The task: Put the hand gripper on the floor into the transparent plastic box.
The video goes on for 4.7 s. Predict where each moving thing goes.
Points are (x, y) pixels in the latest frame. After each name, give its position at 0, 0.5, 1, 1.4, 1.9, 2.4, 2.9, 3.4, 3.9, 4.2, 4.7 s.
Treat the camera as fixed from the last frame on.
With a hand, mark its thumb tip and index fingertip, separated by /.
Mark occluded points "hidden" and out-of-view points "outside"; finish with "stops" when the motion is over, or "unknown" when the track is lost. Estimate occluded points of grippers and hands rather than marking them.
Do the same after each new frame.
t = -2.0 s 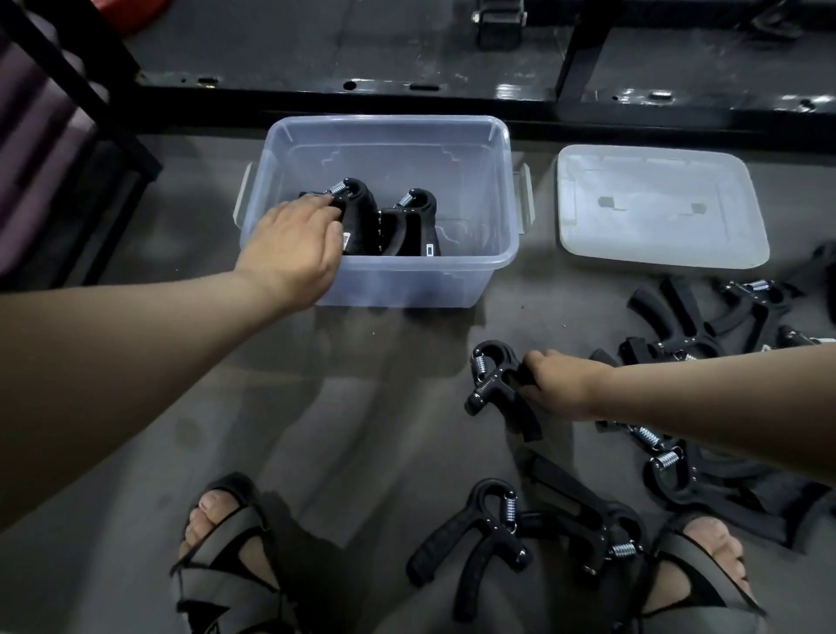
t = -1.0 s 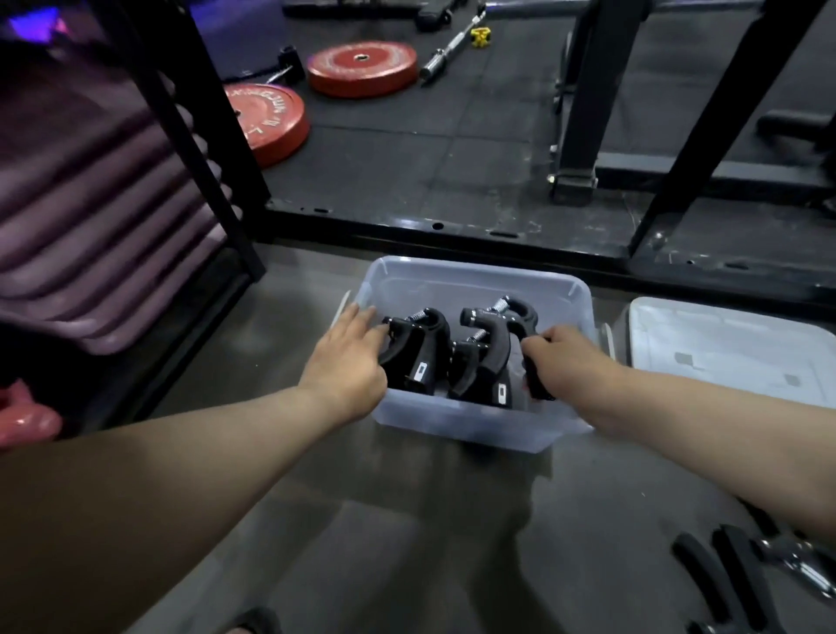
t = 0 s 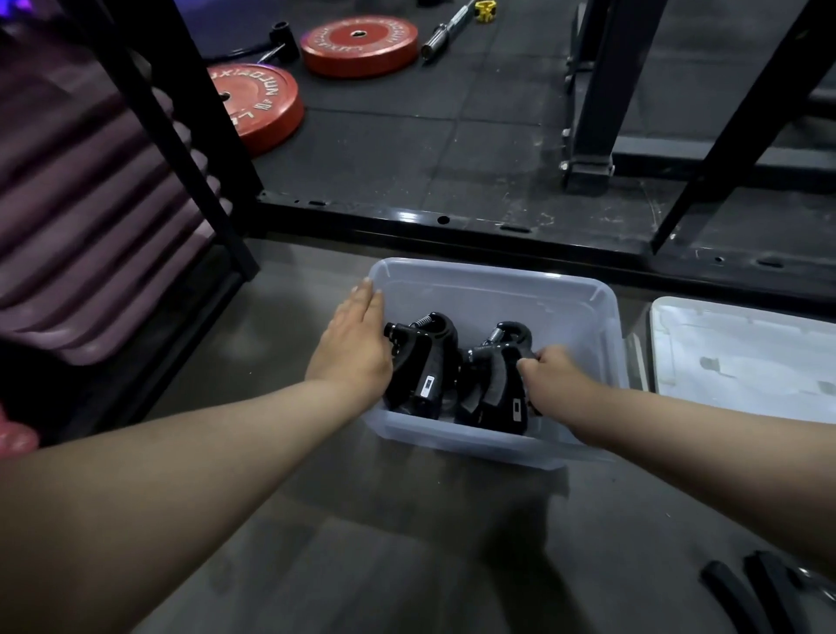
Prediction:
transparent plastic box: (494, 359) (494, 359) (494, 359) (494, 359) (494, 359) (494, 359) (494, 359) (488, 361) (504, 382) (543, 437) (564, 485)
black hand gripper: (503, 370) (489, 371) (491, 371) (490, 371) (489, 370) (489, 370) (487, 371) (580, 525) stops
left hand: (374, 330)/(373, 281) (375, 331)/(375, 288) (378, 332)/(379, 294) (376, 333)/(379, 297) (376, 334)/(379, 297) (377, 332)/(379, 297) (377, 334)/(379, 298) (378, 341)/(380, 313) (391, 361)/(392, 334) (416, 410)/(418, 385) (427, 465)/(431, 417)
right hand: (524, 363)/(525, 378) (517, 364)/(521, 361) (497, 380)/(528, 368) (500, 376)/(524, 375) (495, 386)/(515, 392) (487, 413)/(514, 395) (488, 396)/(513, 405) (535, 417)/(536, 422) (599, 478)/(589, 460) (658, 566)/(644, 538) (804, 546)/(783, 519)

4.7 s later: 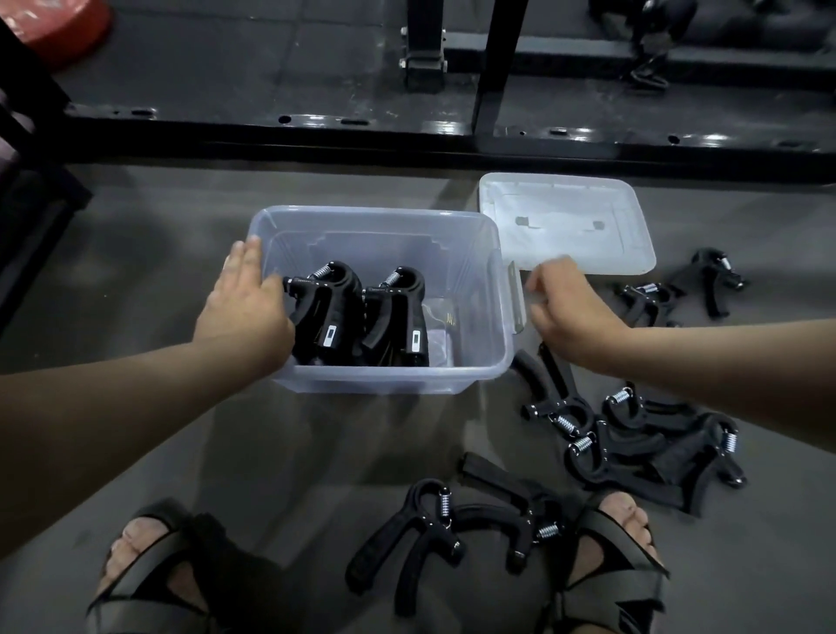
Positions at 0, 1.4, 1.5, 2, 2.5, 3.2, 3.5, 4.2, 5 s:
black hand gripper: (554, 395) (558, 399) (567, 383) (564, 227) (420, 300) (364, 293) (341, 300) (339, 295) (327, 304)
left hand: (275, 312)/(275, 277) (282, 313)/(283, 285) (283, 313)/(283, 286) (282, 313)/(282, 286) (283, 313)/(284, 289) (280, 310)/(283, 274) (283, 308)/(278, 281) (265, 301)/(276, 254) (285, 303)/(287, 288)
right hand: (542, 304)/(531, 291) (525, 381)/(562, 396) (519, 366)/(556, 386) (547, 190)/(541, 236) (416, 303)/(419, 315) (327, 291)/(352, 298) (363, 297)/(351, 304) (345, 307)/(328, 299) (311, 347)/(323, 297)

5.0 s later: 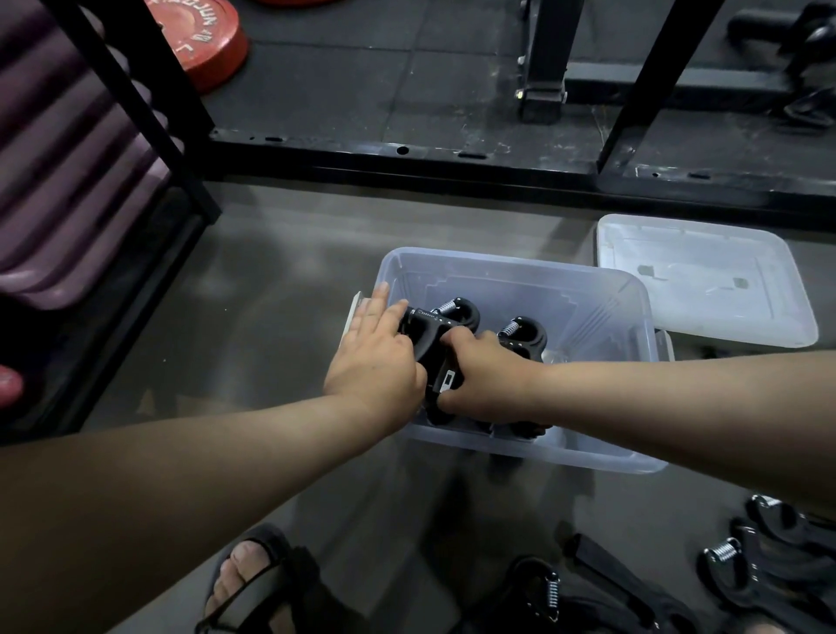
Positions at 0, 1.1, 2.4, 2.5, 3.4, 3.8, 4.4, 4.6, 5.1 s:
transparent plastic box: (517, 356) (517, 356) (517, 356) (517, 356) (517, 356) (517, 356) (517, 356) (507, 361) (513, 372)
black hand gripper: (516, 362) (516, 362) (516, 362) (516, 362) (508, 368) (518, 368) (521, 376) (523, 396) (523, 396)
left hand: (412, 351)/(408, 332) (428, 359)/(416, 329) (418, 376)/(417, 353) (419, 377)/(417, 354) (469, 382)/(466, 352) (505, 398)/(482, 376) (485, 395)/(490, 387) (488, 404)/(498, 404) (516, 436)/(483, 435)
right hand: (433, 401)/(444, 345) (436, 367)/(462, 358) (430, 387)/(461, 370) (433, 387)/(461, 379) (509, 381)/(542, 350) (523, 392)/(544, 377) (542, 394)/(552, 385) (563, 399)/(551, 398) (569, 574)/(544, 535)

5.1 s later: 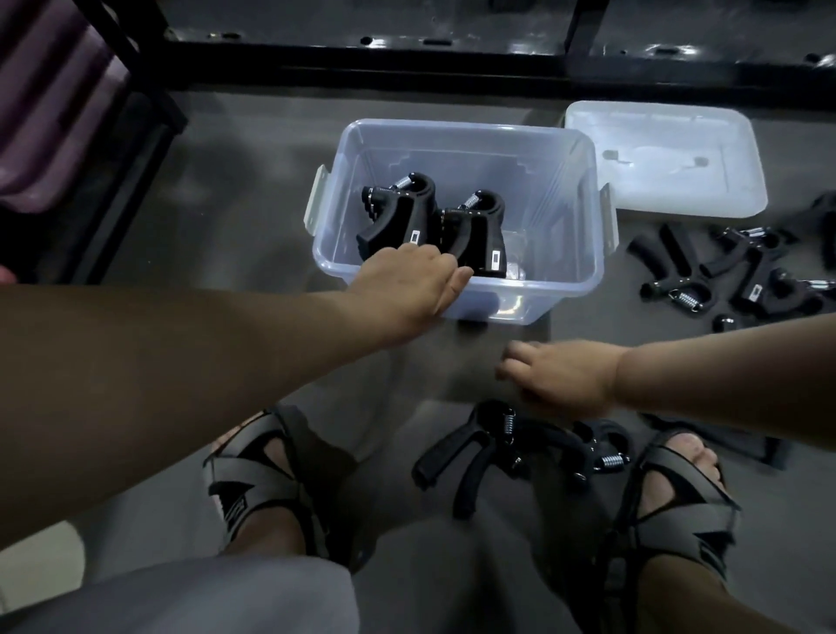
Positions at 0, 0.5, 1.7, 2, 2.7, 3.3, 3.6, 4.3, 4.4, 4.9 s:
black hand gripper: (579, 441) (575, 436) (526, 395) (515, 287) (470, 172) (486, 177) (479, 201) (473, 222) stops
left hand: (464, 269)/(439, 280) (443, 262)/(420, 275) (445, 262)/(422, 272) (438, 264)/(418, 277) (453, 186)/(443, 158) (465, 179)/(464, 169) (465, 187)/(463, 186) (419, 215)/(426, 210) stops
right hand: (517, 394)/(499, 372) (527, 425)/(516, 371) (511, 401)/(504, 365) (495, 248)/(491, 220) (503, 174)/(488, 188) (496, 204)/(483, 231) (492, 184)/(470, 215) (483, 202)/(504, 230) (478, 211)/(514, 228) (481, 214)/(506, 200)

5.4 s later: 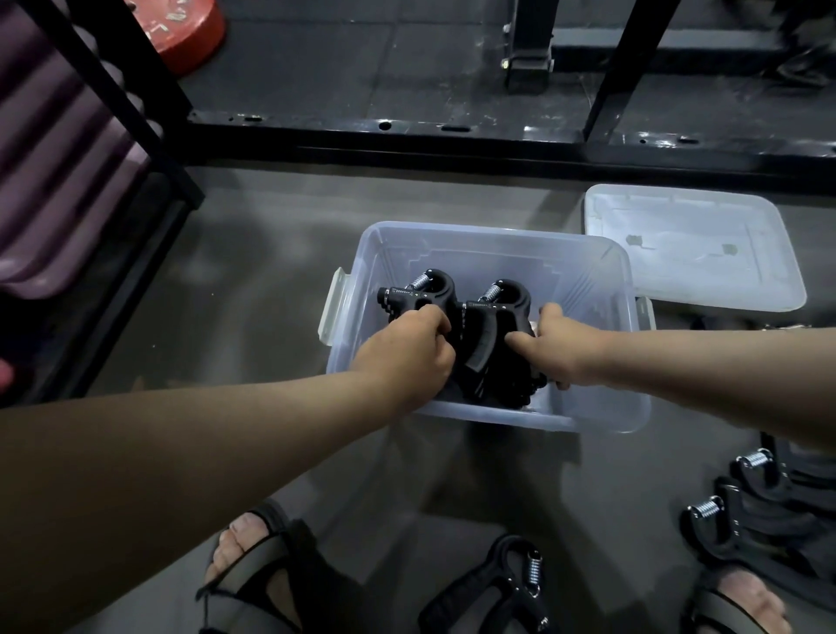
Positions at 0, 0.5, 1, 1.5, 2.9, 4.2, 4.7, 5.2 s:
black hand gripper: (496, 327) (486, 445) stops
black hand gripper: (495, 590) (495, 590) (495, 590) (479, 587) (543, 416) (519, 345) (497, 347) (458, 345)
left hand: (439, 334)/(446, 326) (445, 397)/(419, 400) (467, 403)/(441, 400) (495, 404)/(467, 409) (496, 468)/(473, 457) (497, 465)/(470, 457) (498, 466)/(471, 461) (491, 461)/(467, 457)
right hand: (509, 335)/(541, 332) (523, 374)/(521, 348) (536, 566)/(511, 537) (494, 601)/(479, 581) (567, 389)/(575, 405) (544, 341)/(535, 362) (531, 351)/(547, 376) (484, 350)/(513, 363)

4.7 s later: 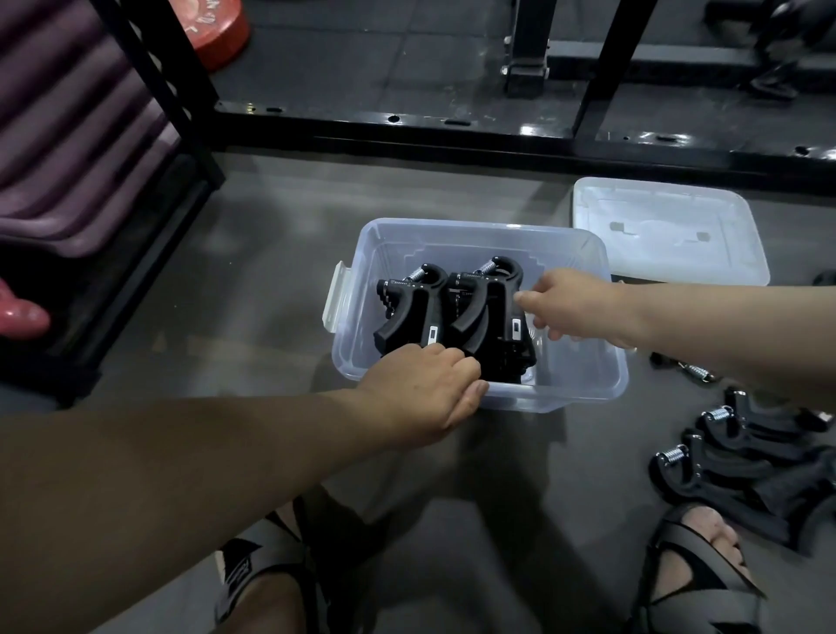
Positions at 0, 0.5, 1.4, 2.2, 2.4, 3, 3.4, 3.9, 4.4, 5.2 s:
black hand gripper: (487, 303) (451, 297) (400, 307) (403, 310) (403, 309) (405, 308) (404, 306) (406, 303) (408, 304) (408, 296)
left hand: (483, 382)/(460, 386) (477, 377)/(457, 383) (387, 364)/(384, 361) (384, 335)/(381, 320) (386, 336)/(383, 323) (389, 338)/(387, 309) (389, 340)/(389, 303) (393, 328)/(391, 310) (392, 330)/(396, 312) (437, 339)/(435, 315)
right hand: (515, 295)/(530, 322) (474, 291)/(499, 304) (406, 316)/(442, 300) (402, 328)/(425, 315) (403, 332)/(430, 319) (407, 355)/(425, 307) (405, 347)/(423, 296) (400, 336)/(437, 310) (406, 339)/(436, 315) (488, 347)/(495, 331)

